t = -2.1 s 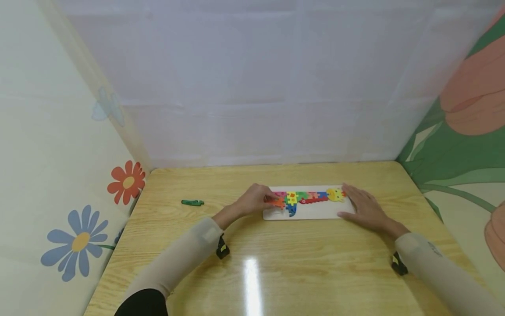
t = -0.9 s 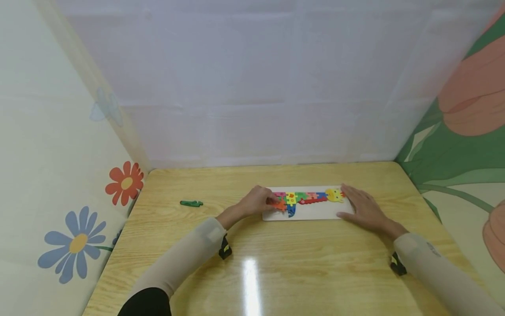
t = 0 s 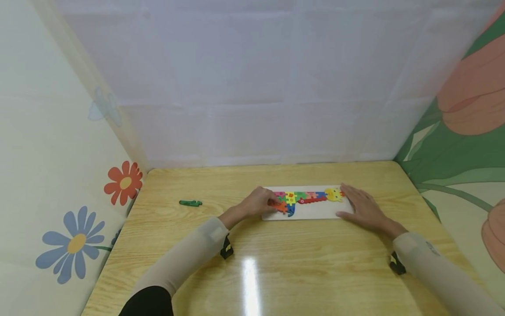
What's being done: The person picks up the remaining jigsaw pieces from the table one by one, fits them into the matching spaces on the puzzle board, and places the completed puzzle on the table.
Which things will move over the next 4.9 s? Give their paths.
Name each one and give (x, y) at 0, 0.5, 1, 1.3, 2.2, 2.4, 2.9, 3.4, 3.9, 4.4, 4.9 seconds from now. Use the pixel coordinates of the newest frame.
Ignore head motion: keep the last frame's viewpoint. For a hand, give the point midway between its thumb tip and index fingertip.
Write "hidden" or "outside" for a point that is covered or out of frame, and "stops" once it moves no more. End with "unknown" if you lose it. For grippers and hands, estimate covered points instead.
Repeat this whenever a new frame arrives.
left hand: (271, 208) (271, 209) (270, 209) (269, 209) (269, 209) (269, 209) (269, 206) (265, 205) (259, 204) (249, 203) (238, 203)

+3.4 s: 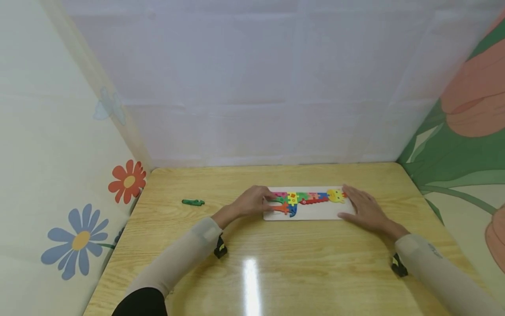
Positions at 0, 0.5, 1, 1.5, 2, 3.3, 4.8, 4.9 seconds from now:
left hand: (267, 205) (261, 204) (251, 203) (240, 202) (230, 203) (204, 199) (187, 202) (187, 202)

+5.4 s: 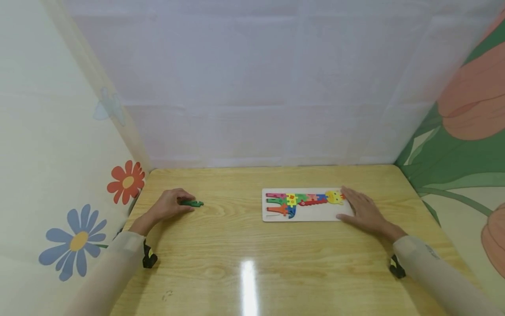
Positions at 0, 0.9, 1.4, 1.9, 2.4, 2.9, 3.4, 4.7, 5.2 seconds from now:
dark green giraffe leg puzzle piece: (192, 203) (192, 203) (192, 202) (192, 202) (192, 201) (194, 202) (197, 201) (209, 201) (215, 202)
left hand: (186, 204) (187, 204) (187, 205) (187, 204) (187, 204) (188, 204) (191, 204) (203, 206) (209, 206)

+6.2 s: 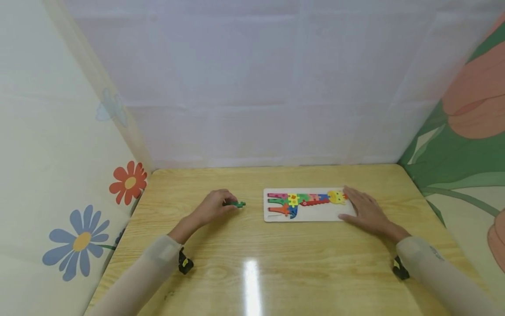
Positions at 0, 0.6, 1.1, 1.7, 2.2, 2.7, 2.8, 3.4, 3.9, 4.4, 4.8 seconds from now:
dark green giraffe leg puzzle piece: (235, 204) (242, 203) (247, 205) (255, 206) (262, 208) (268, 211) (269, 211) (276, 211) (280, 213) stops
left hand: (228, 207) (235, 207) (240, 208) (249, 209) (255, 211) (263, 213) (264, 213) (270, 214) (274, 215) stops

